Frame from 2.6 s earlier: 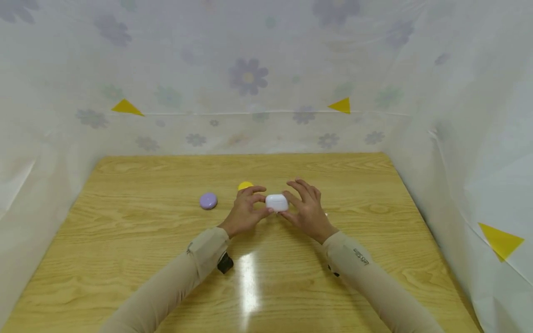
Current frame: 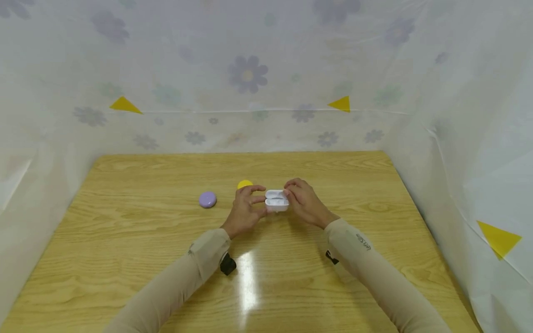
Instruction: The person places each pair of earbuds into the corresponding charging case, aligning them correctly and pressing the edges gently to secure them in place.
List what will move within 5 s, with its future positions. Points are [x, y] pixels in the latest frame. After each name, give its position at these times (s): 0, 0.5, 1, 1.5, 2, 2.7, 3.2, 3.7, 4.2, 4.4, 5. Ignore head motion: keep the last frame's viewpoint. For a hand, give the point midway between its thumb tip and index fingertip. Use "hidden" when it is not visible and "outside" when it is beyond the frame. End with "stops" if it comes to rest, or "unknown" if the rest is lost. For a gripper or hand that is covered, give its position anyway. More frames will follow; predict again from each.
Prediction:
white earbud: [278, 211] [278, 211] [278, 211] [278, 211] [278, 211] [278, 211] [278, 211] [282, 211] [282, 212] [282, 211] [291, 194]
right hand: [288, 195] [302, 185] [294, 193] [281, 201] [279, 204] [280, 205] [284, 210] [286, 204] [283, 212] [284, 211] [294, 196]

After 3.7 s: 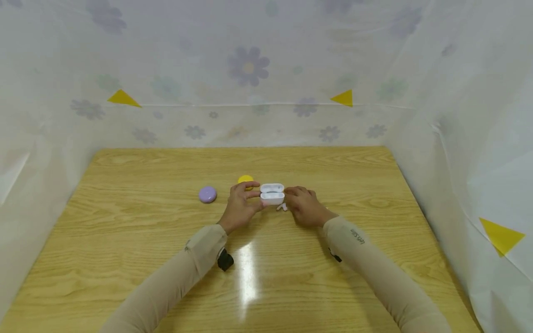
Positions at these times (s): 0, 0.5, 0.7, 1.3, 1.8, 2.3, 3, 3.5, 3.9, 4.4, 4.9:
white earbud: [282, 207] [283, 208] [282, 207] [292, 190] [291, 181] [279, 193] [270, 194] stops
right hand: [286, 200] [283, 208] [284, 207] [294, 192] [292, 183] [279, 193] [275, 195] stops

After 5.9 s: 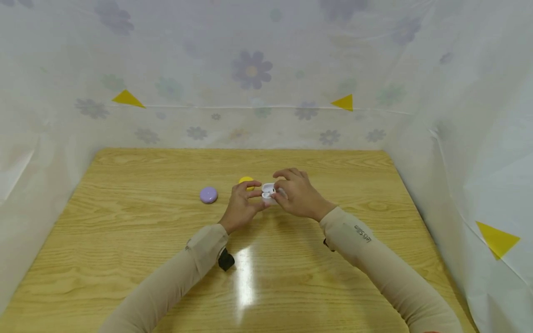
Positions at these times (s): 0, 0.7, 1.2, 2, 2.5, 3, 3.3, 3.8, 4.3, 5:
white earbud: hidden hidden hidden [322, 213] [322, 212] [322, 211] [320, 207] [310, 190] [299, 184] [286, 189]

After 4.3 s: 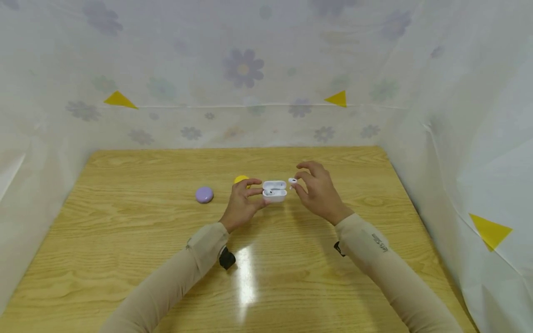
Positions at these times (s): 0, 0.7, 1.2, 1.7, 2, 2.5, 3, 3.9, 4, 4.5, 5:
white earbud: [293, 182] [281, 187] [280, 191] [278, 192] [278, 192] [278, 191] [278, 190] [278, 190] [278, 190] [278, 190] hidden
right hand: [296, 183] [285, 189] [283, 190] [282, 192] [282, 192] [282, 189] [278, 189] stops

